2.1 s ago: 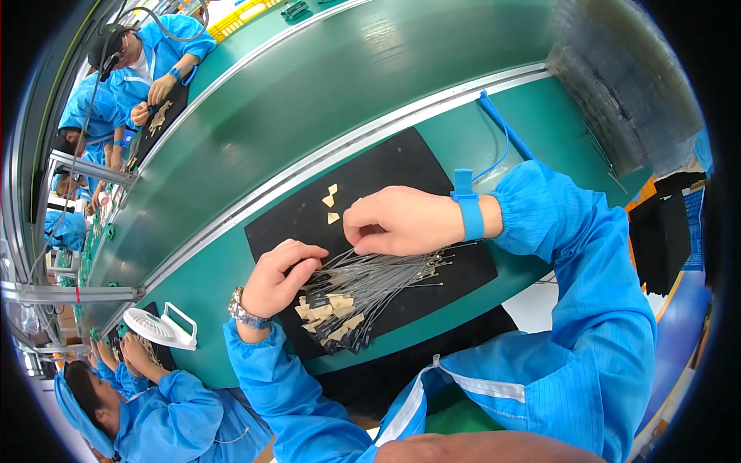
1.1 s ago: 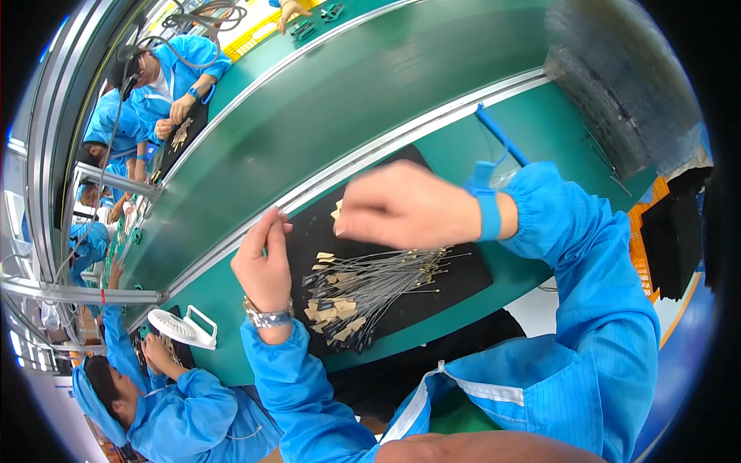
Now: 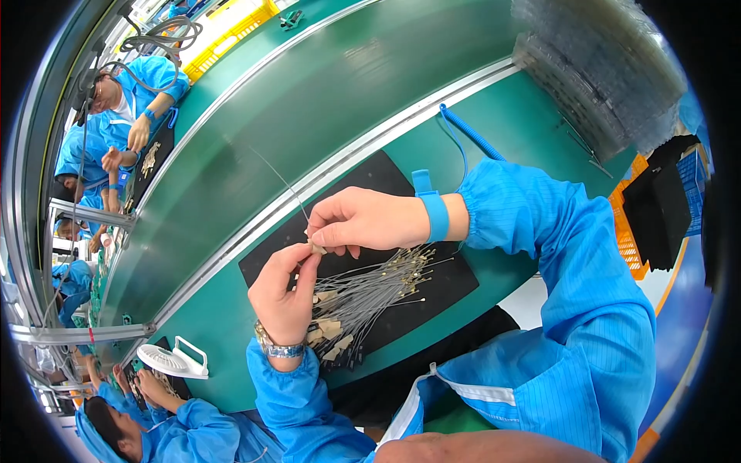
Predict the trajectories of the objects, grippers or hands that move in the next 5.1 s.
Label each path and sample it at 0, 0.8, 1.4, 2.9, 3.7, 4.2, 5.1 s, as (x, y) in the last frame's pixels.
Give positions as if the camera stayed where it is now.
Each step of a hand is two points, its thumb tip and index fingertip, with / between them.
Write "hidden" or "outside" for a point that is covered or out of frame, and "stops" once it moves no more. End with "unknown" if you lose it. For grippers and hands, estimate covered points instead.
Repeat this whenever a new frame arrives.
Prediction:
thin gray antenna cable: (295, 197) (303, 178) (282, 204) (318, 172) (318, 170) (321, 171) (321, 184)
right hand: (313, 240)/(315, 246) (312, 222)/(317, 224) (318, 240)/(319, 228) (311, 231)/(312, 230) (310, 233)/(308, 228) (313, 236)/(314, 227) (312, 241)/(313, 234)

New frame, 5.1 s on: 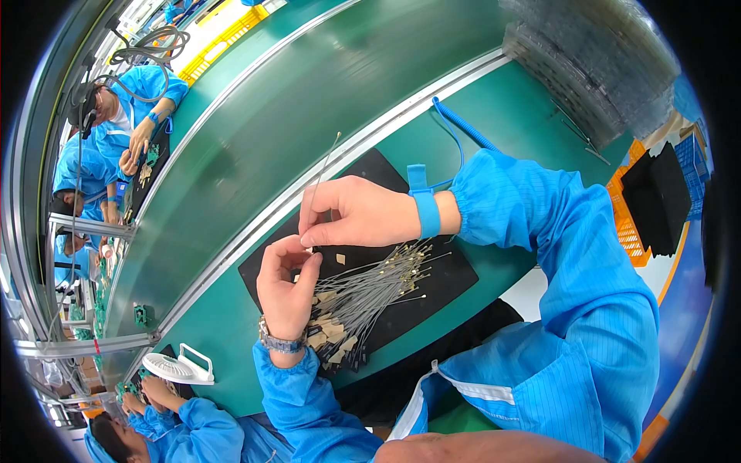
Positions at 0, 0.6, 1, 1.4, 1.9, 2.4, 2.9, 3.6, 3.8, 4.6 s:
thin gray antenna cable: (316, 185) (314, 188) (313, 183) (314, 188) (326, 184) (336, 201) (349, 196) (333, 185) (332, 183) (291, 175)
green plastic housing: (142, 314) (142, 314) (142, 314) (142, 314) (142, 314) (142, 314) (138, 290) (203, 220) (205, 219) (312, 220)
left hand: (316, 259)/(301, 241) (319, 261)/(285, 225) (291, 255)/(280, 235) (323, 261)/(313, 245) (260, 242)/(253, 236) (171, 287)/(160, 292) (159, 294)/(160, 307) (222, 237)/(185, 226) (216, 229)/(184, 220) (304, 238)/(288, 194)
right hand: (309, 242)/(310, 235) (310, 243)/(311, 236) (309, 231)/(310, 223) (309, 237)/(311, 231) (320, 210)/(322, 209) (332, 209)/(338, 211) (344, 218)/(345, 218) (325, 217)/(327, 216) (323, 217)/(325, 217) (299, 195)/(303, 191)

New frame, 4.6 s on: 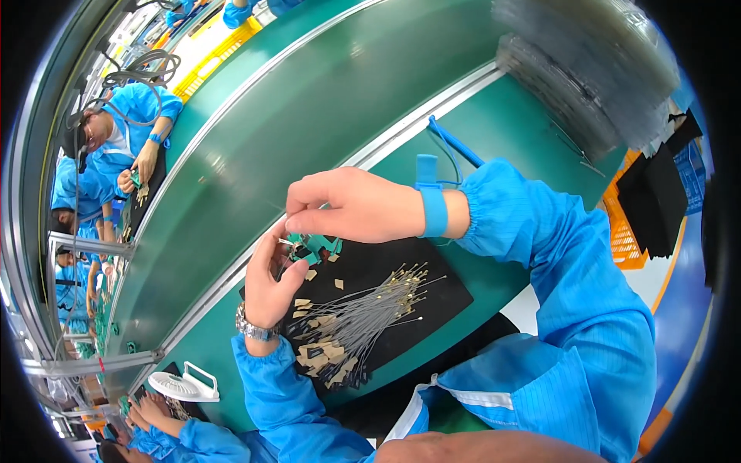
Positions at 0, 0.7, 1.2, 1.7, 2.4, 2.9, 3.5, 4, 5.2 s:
thin gray antenna cable: (287, 208) (286, 177) (282, 206) (291, 179) (296, 186) (286, 185) stops
green plastic housing: (310, 247) (317, 246) (330, 254) (322, 244) (324, 255) (330, 253) (328, 255) (326, 257) (325, 260)
left hand: (302, 264)/(285, 220) (303, 265)/(290, 222) (317, 269)/(302, 227) (310, 264)/(293, 221) (313, 266)/(294, 221) (321, 267)/(304, 226) stops
right hand: (296, 229)/(300, 223) (295, 225)/(300, 227) (297, 235)/(302, 238) (302, 210)/(306, 218) (314, 237)/(316, 232) (308, 232)/(309, 231) stops

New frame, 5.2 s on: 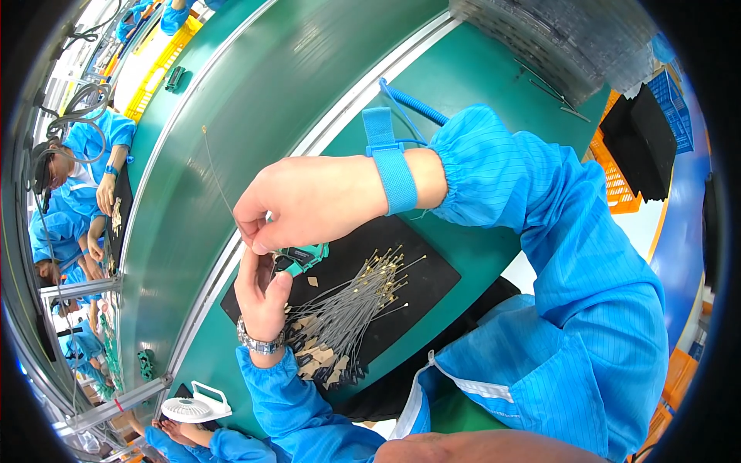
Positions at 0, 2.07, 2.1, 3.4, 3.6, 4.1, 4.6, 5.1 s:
green plastic housing: (299, 255) (201, 51) stops
thin gray antenna cable: hidden hidden hidden (302, 306) (294, 303) (262, 300) (243, 283) (229, 259)
left hand: (285, 273)/(261, 228) (232, 248)/(216, 237) (232, 248)/(217, 238) (282, 322)/(281, 310) (276, 324)/(272, 313) (256, 346)/(255, 337) (243, 318)/(235, 302) (242, 289)/(234, 279)
right hand: (263, 245)/(261, 240) (230, 64)/(229, 41) (233, 65)/(230, 43) (329, 300)/(327, 291) (316, 298)/(316, 294) (278, 285)/(272, 283) (257, 255)/(230, 269) (240, 279)/(240, 272)

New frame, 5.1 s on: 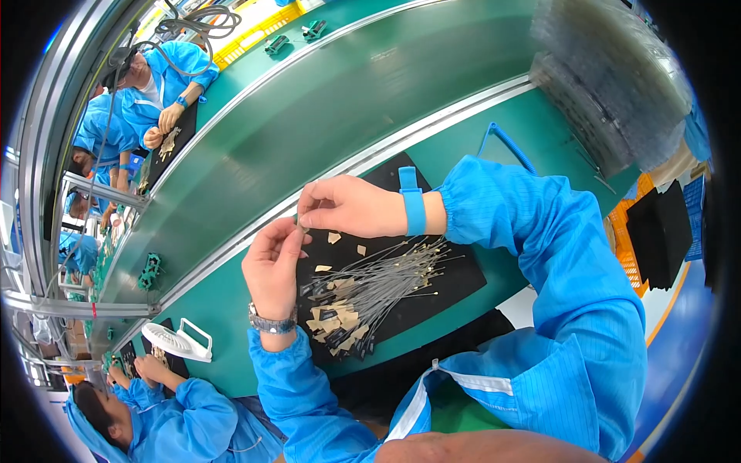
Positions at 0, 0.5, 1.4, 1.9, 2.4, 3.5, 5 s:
thin gray antenna cable: (299, 203) (298, 175) (295, 183) (283, 191) (303, 162) (298, 206) (299, 173)
left hand: (298, 233)/(294, 223) (303, 241)/(299, 231) (305, 244)/(299, 237) (310, 245)/(305, 241) (304, 240)/(302, 237) (306, 238)/(304, 234) (317, 241)/(304, 234)
right hand: (305, 221)/(304, 217) (305, 226)/(310, 230) (307, 228)/(311, 237) (312, 234)/(317, 234) (306, 205)/(312, 213) (313, 230)/(312, 223) (305, 213)/(308, 210)

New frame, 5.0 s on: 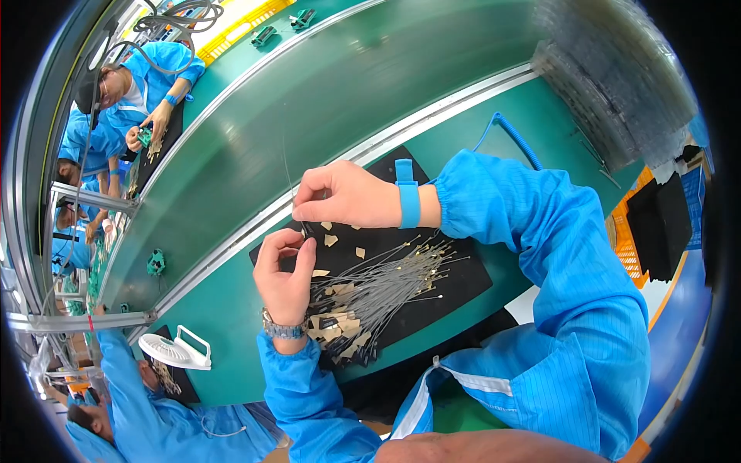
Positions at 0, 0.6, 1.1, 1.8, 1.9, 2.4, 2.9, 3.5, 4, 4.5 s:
thin gray antenna cable: (288, 174) (295, 168) (304, 150) (273, 172) (274, 171) (262, 162) stops
green plastic housing: (156, 263) (158, 266) (165, 239) (304, 199) (309, 199) (313, 198) stops
left hand: (311, 245)/(298, 238) (176, 260)/(152, 270) (178, 245)/(155, 244) (295, 226)/(277, 188) stops
right hand: (297, 217)/(300, 213) (309, 205)/(314, 203) (312, 188)/(317, 188) (292, 202)/(294, 197) stops

